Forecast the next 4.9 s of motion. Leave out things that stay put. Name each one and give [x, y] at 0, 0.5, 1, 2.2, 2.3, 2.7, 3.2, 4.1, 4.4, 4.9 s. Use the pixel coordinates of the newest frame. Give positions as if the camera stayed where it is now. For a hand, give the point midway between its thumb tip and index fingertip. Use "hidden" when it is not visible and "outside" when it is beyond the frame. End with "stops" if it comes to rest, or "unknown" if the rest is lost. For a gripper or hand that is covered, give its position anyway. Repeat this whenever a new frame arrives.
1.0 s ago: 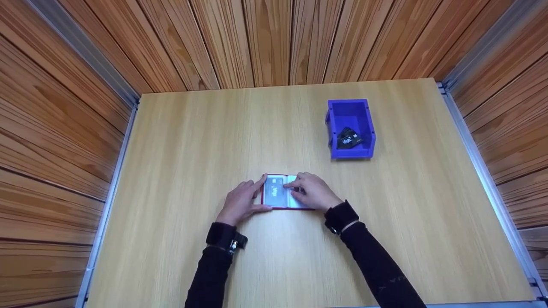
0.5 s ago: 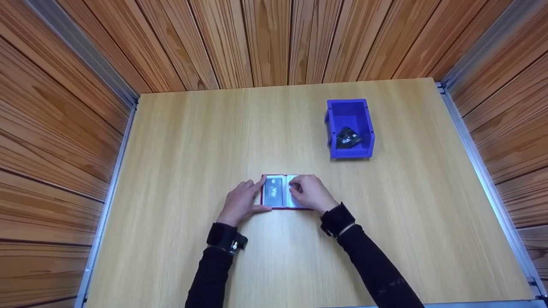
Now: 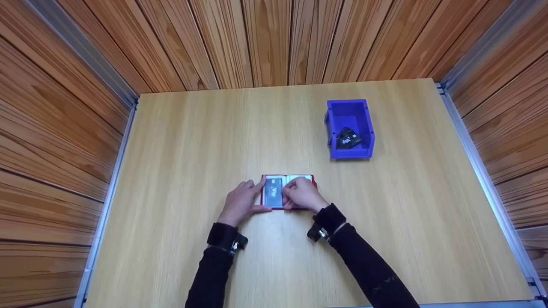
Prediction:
black VIP card: [274, 192] [274, 192] [274, 192] [282, 191] [284, 191] [286, 191] [289, 191] [297, 181] [303, 171] [323, 149]
right hand: [285, 194] [285, 194] [286, 193] [293, 193] [294, 192] [297, 192] [301, 191] [309, 182] [316, 173] [336, 151]

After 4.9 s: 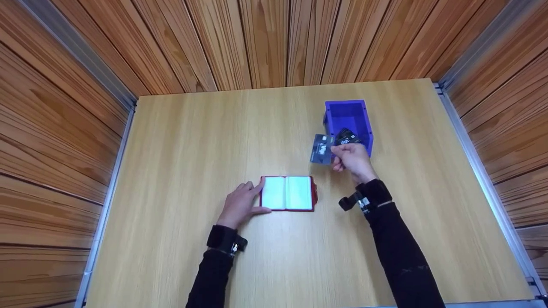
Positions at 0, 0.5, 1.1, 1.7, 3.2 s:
black VIP card: [322, 150] [336, 138] [353, 134] [356, 136] [350, 141]
right hand: [335, 151] [349, 140] [365, 137] [365, 139] [355, 146]

